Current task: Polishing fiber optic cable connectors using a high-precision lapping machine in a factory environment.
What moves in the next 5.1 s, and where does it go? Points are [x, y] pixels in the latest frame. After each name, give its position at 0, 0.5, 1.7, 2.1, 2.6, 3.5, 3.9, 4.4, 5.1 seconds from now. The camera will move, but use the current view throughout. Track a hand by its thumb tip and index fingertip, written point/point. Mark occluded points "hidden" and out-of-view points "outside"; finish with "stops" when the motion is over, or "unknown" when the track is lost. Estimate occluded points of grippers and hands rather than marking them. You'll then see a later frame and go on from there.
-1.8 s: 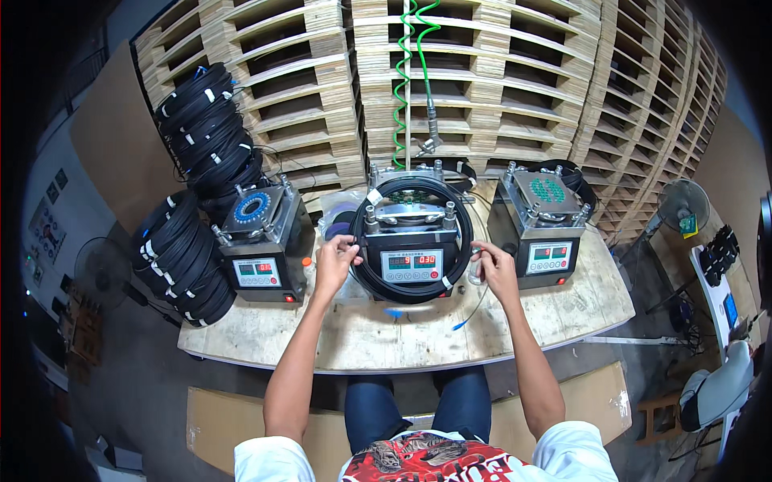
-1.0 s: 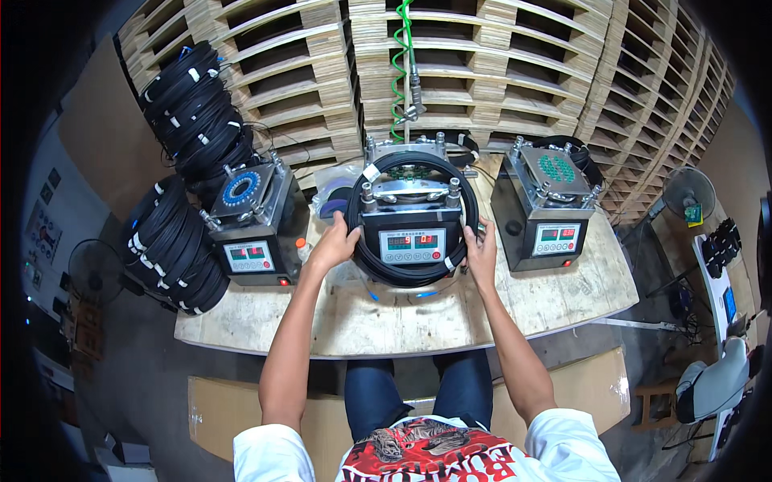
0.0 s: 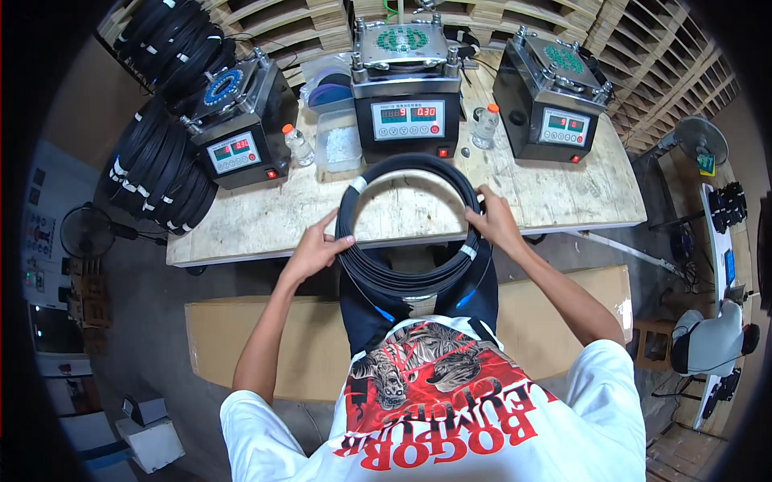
metal fixture plate with green connectors: [403, 41] [403, 41] [402, 24] [373, 8] [354, 13] [360, 10] [353, 11] stops
metal spray gun on green hose: outside outside outside outside outside [429, 0] outside [441, 30] [441, 32]
left hand: [353, 240]/[337, 210] [357, 240]/[345, 210] [389, 57]/[374, 46] [361, 41]/[358, 45] [347, 51]/[343, 61] [345, 44]/[346, 42] [338, 42]/[337, 41] [342, 47]/[334, 43] [343, 44]/[331, 44]
right hand: [468, 209]/[476, 195] [461, 210]/[471, 199] [435, 24]/[439, 30] outside outside/[399, 1] outside outside [430, 33]/[430, 19] [434, 28]/[436, 18]

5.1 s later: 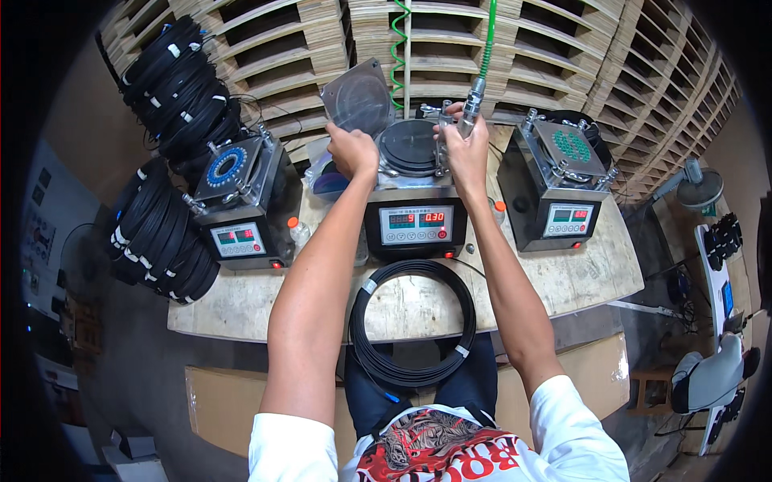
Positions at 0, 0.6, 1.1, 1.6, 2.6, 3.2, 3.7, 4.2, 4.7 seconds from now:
metal spray gun on green hose: [456, 133] [404, 116] [376, 87] [397, 78] [510, 126] [487, 112] [452, 124] [510, 122] [503, 126]
round black polishing pad: [411, 143] [411, 143] [411, 143] [411, 143] [424, 145] [428, 145] [411, 142] [420, 145] [420, 146]
left hand: [352, 132]/[339, 130] [352, 140]/[343, 127] [353, 135]/[348, 131] [353, 132]/[351, 132] [404, 163]/[432, 143] [404, 142]/[417, 114] [401, 140]/[398, 104] [406, 168]/[425, 153] [422, 165]/[432, 152]
right hand: [447, 125]/[450, 112] [416, 114]/[421, 101] [402, 83]/[412, 75] [415, 74]/[425, 66] [484, 126]/[484, 109] [462, 110]/[465, 96] [437, 120]/[449, 113] [498, 108]/[500, 97] [490, 114]/[492, 103]

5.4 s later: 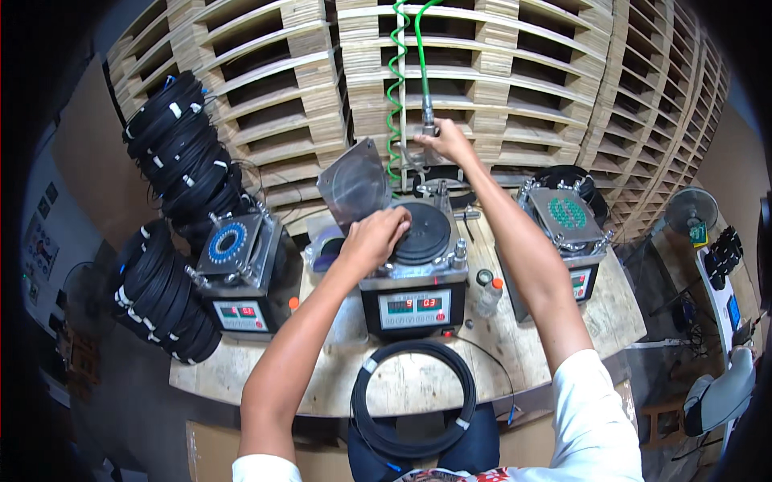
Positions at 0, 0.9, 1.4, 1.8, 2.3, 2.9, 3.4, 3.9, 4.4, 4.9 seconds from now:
clear bottle with orange cap: [489, 298] [489, 298] [495, 296] [478, 224] [425, 234] [433, 201] [448, 220] [498, 291] [500, 301] [497, 302]
left hand: [406, 224]/[403, 219] [385, 200]/[387, 196] [352, 212]/[337, 209] [349, 215]/[332, 214] [344, 215]/[341, 210] [346, 216]/[342, 210] [343, 216]/[338, 210] [343, 223]/[332, 209] [349, 221]/[339, 209] [362, 217]/[354, 213]
right hand: [415, 137]/[424, 131] [514, 248]/[511, 226] [483, 296]/[494, 280] [482, 237]/[482, 203] [446, 214]/[442, 215] [454, 187]/[445, 185] [453, 236]/[447, 203] [484, 291]/[498, 270] [491, 283]/[506, 262] [347, 153]/[346, 147]

